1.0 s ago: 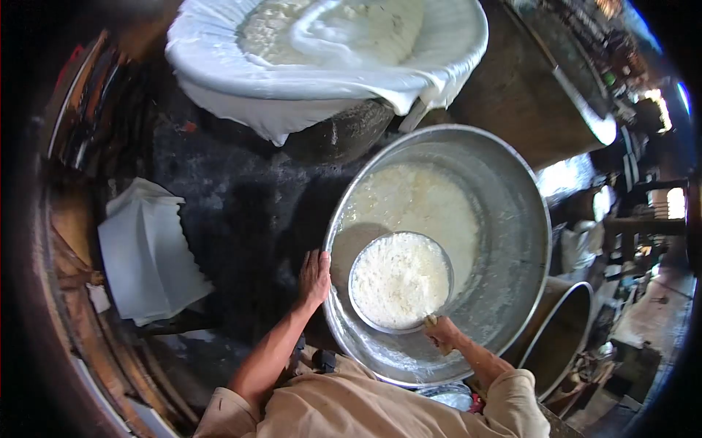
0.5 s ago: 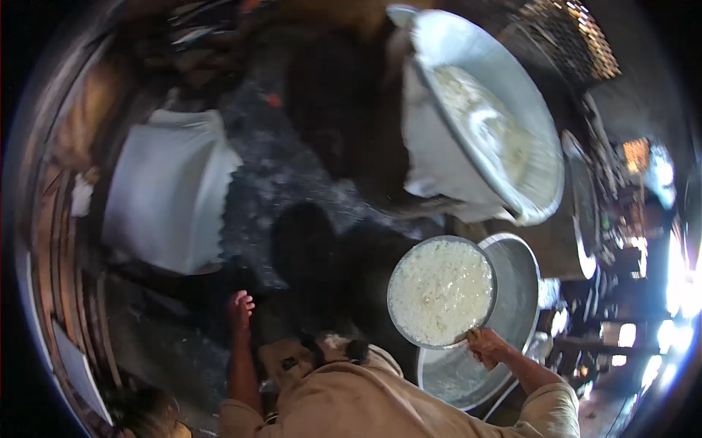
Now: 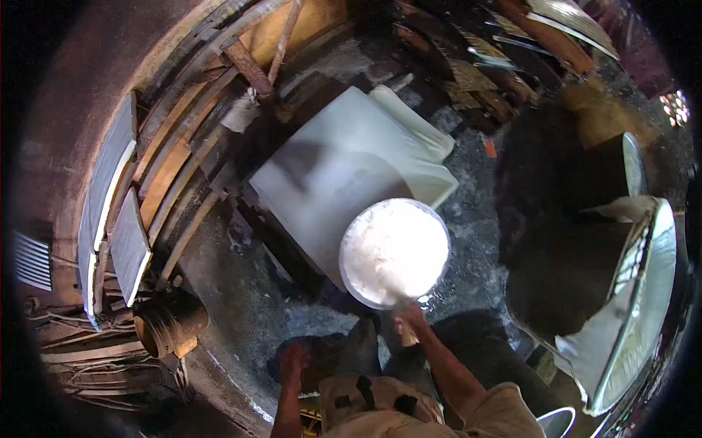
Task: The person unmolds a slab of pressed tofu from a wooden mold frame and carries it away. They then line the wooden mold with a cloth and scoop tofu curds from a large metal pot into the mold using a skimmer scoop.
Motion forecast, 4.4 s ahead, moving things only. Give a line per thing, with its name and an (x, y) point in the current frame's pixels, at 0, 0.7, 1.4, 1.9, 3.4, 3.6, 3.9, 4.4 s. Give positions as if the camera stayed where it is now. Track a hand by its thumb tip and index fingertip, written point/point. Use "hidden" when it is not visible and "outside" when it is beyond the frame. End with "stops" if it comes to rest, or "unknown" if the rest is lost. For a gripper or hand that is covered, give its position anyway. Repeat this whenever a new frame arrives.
round metal skimmer scoop: (394, 253) (393, 183) (550, 415) (485, 437) outside (503, 379) (433, 274) (350, 184)
left hand: (299, 348)/(302, 352) (301, 372)/(306, 370) (500, 404)/(495, 396) (530, 418)/(523, 408) (425, 374)/(424, 368) (348, 350)/(348, 346) (299, 336)/(303, 334) (279, 371)/(282, 367)
right hand: (396, 313)/(397, 309) (383, 218)/(386, 228) (532, 433)/(538, 428) outside outside (489, 429)/(492, 428) (422, 339)/(422, 332) (342, 231)/(343, 229)

